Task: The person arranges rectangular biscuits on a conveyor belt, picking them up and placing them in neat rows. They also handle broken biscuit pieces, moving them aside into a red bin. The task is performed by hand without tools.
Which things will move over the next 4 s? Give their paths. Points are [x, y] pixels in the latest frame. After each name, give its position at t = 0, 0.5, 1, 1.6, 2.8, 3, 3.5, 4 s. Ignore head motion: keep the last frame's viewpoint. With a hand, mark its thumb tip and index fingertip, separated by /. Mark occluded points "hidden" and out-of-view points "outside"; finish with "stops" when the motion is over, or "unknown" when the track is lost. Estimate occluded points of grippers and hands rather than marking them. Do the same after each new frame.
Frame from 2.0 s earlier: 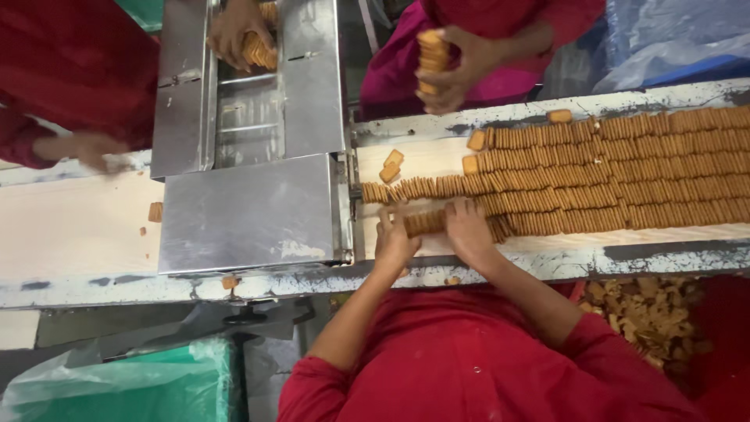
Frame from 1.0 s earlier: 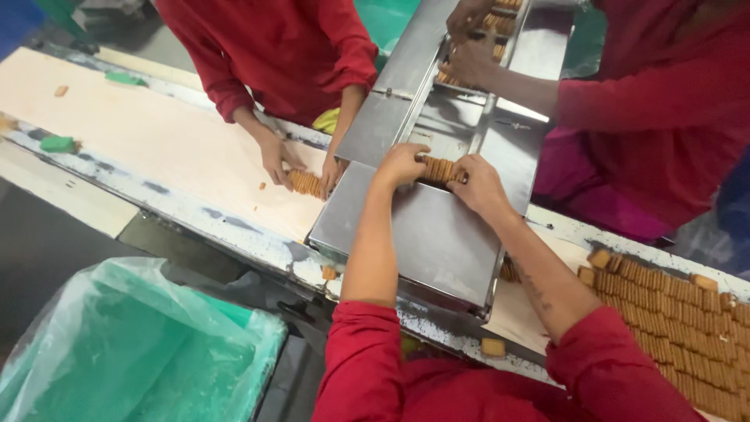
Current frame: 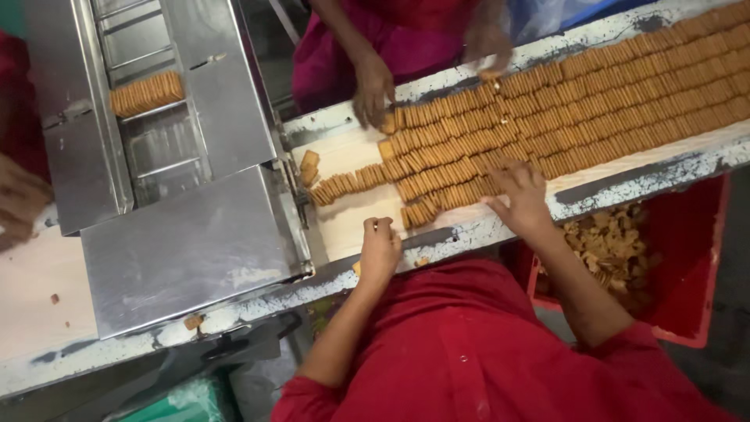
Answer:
stack of rectangular biscuits: hidden [423, 209] [432, 207] [429, 211] [363, 230] [369, 236] [190, 178] [110, 148]
stack of rectangular biscuits: hidden hidden hidden [484, 188] [443, 208] [438, 207] [408, 172] [165, 178]
left hand: [396, 235]/[392, 218] [419, 234]/[404, 203] [424, 236]/[407, 204] [423, 238]/[408, 206] [395, 231]/[367, 212] [404, 246]/[379, 220] [190, 159]/[179, 151] [63, 153]/[45, 149]
right hand: [483, 202]/[489, 168] [435, 220]/[432, 211] [469, 209]/[462, 174] [503, 197]/[498, 169] [428, 228]/[435, 203] [428, 228]/[434, 200] [397, 191]/[398, 160] [127, 196]/[126, 161]

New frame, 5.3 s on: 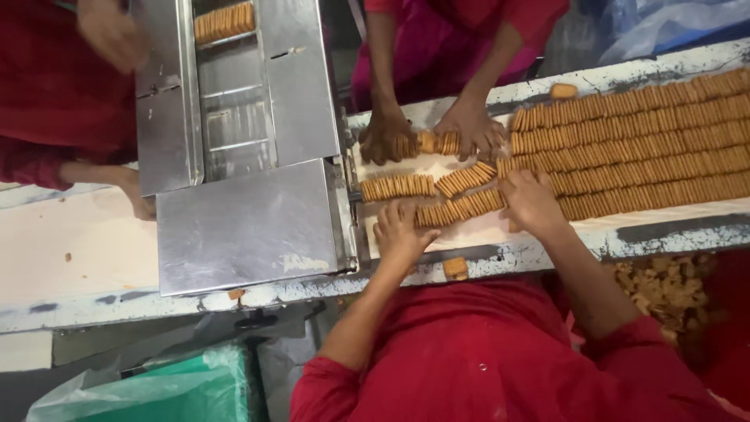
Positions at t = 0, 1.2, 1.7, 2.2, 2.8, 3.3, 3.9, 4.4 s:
stack of rectangular biscuits: [431, 216] [401, 251] [201, 137] [196, 128] [196, 128] hidden hidden hidden
stack of rectangular biscuits: [483, 202] [456, 218] [488, 184] [235, 119] [222, 125] [222, 125] hidden hidden
left hand: [437, 234]/[412, 202] [423, 239]/[413, 223] [242, 135]/[220, 128] [153, 114]/[160, 106] [185, 111]/[174, 100] [404, 274]/[396, 254] [428, 269]/[425, 240] [460, 253]/[454, 219]
right hand: [502, 216]/[498, 188] [442, 235]/[449, 204] [479, 201]/[493, 167] [223, 141]/[228, 101] [366, 123]/[380, 106] [470, 257]/[472, 251] [427, 261]/[433, 253] [581, 222]/[584, 200]

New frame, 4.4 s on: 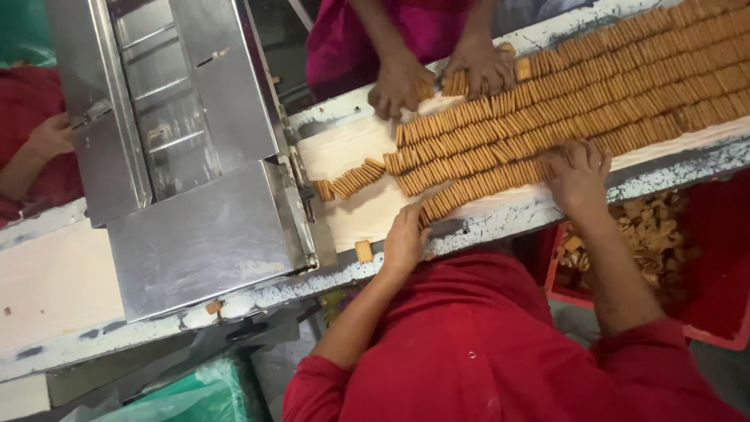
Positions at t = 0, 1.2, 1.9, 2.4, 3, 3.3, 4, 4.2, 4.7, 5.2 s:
stack of rectangular biscuits: [449, 199] [362, 224] [138, 161] [135, 67] [135, 67] [135, 67] hidden hidden hidden hidden
stack of rectangular biscuits: [516, 175] [471, 188] [462, 176] [159, 146] [147, 121] [147, 121] hidden hidden hidden hidden
stack of rectangular biscuits: hidden hidden hidden hidden hidden hidden [363, 206] [342, 211] [323, 219] [66, 329]
stack of rectangular biscuits: hidden hidden hidden hidden hidden hidden [425, 184] [429, 186] [411, 179] [426, 152]
left hand: [432, 231]/[419, 198] [398, 220]/[373, 204] [186, 156]/[158, 141] [79, 146]/[66, 149] [153, 147]/[108, 137] [400, 213]/[379, 185] [389, 209]/[357, 183] [393, 196]/[359, 185] [387, 195]/[349, 180] [364, 194]/[324, 147]
right hand: [544, 177]/[543, 155] [453, 207]/[467, 178] [456, 189]/[462, 159] [152, 167]/[160, 130] [391, 149]/[402, 121] [469, 182]/[483, 148] [432, 187]/[441, 160] [401, 197]/[416, 170] [394, 198]/[402, 164] [432, 165]/[432, 134]

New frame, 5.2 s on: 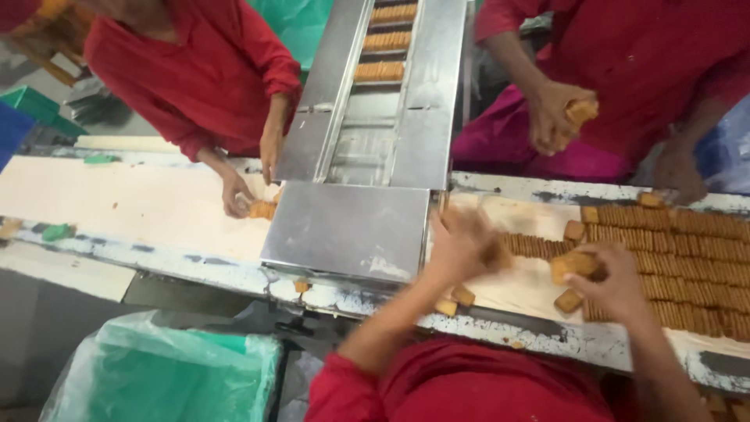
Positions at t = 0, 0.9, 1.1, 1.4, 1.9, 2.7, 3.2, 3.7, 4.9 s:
stack of rectangular biscuits: [478, 240] [181, 116] [181, 116] [181, 116] [181, 116] hidden hidden hidden hidden
stack of rectangular biscuits: [578, 266] [392, 179] [328, 163] [340, 162] [362, 122] hidden hidden hidden hidden
stack of rectangular biscuits: hidden hidden hidden hidden hidden [547, 311] [515, 305] [481, 292] [349, 166]
stack of rectangular biscuits: hidden hidden hidden hidden hidden [634, 324] [588, 323] [554, 313] [532, 249]
left hand: [500, 271]/[489, 217] [328, 144]/[331, 132] [307, 136]/[307, 130] [307, 135]/[305, 129] [467, 287]/[478, 263] [526, 326]/[530, 294] [488, 310]/[499, 285] [518, 306]/[488, 273] [367, 163]/[349, 148]
right hand: [567, 280]/[577, 255] [396, 200]/[404, 168] [326, 173]/[339, 145] [372, 182]/[381, 154] [666, 329]/[688, 328] [646, 345]/[662, 317] [598, 334]/[594, 320] [516, 316]/[541, 298] [521, 263]/[537, 232]

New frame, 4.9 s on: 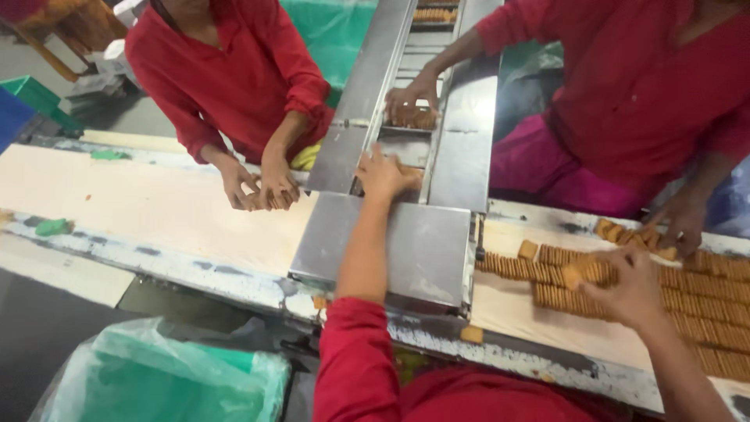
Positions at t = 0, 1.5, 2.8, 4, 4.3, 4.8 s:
stack of rectangular biscuits: [393, 177] [452, 84] hidden hidden hidden hidden
stack of rectangular biscuits: [589, 273] [436, 117] hidden hidden hidden hidden
stack of rectangular biscuits: hidden hidden [509, 295] [391, 166] [401, 178] [401, 147]
stack of rectangular biscuits: hidden hidden [604, 310] [624, 301] [561, 219] [390, 176]
left hand: [418, 176]/[398, 160] [573, 331]/[568, 280] [547, 308]/[517, 272] [435, 174]/[412, 159] [406, 150]/[398, 146] [379, 136]/[368, 127]
right hand: [578, 286]/[594, 257] [623, 325]/[663, 307] [559, 316]/[572, 295] [601, 313]/[620, 287] [541, 238]/[558, 211] [376, 185]/[383, 162]

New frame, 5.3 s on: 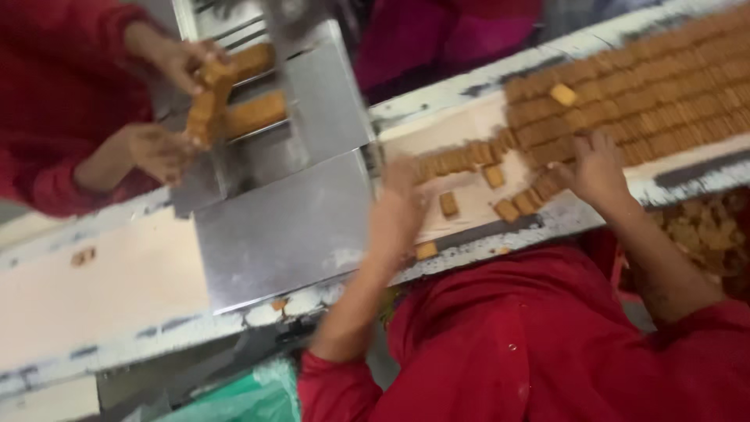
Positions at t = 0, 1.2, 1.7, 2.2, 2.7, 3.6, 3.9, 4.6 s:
stack of rectangular biscuits: hidden [515, 206] [524, 194] [487, 208] [467, 207] [257, 146] [267, 155] [201, 110]
stack of rectangular biscuits: hidden hidden [598, 174] [554, 194] [536, 196] [514, 181] [390, 138] [232, 151]
left hand: [427, 187]/[412, 159] [493, 228]/[487, 199] [503, 226]/[499, 190] [469, 223]/[466, 195] [495, 208]/[460, 197] [305, 136]/[269, 129] [256, 131]/[253, 125] [190, 134]/[168, 130]
right hand: [549, 169]/[560, 142] [508, 228]/[503, 199] [617, 187]/[619, 158] [577, 196]/[570, 179] [505, 216]/[522, 188] [511, 197]/[514, 161] [395, 159]/[393, 119] [327, 151]/[315, 121]

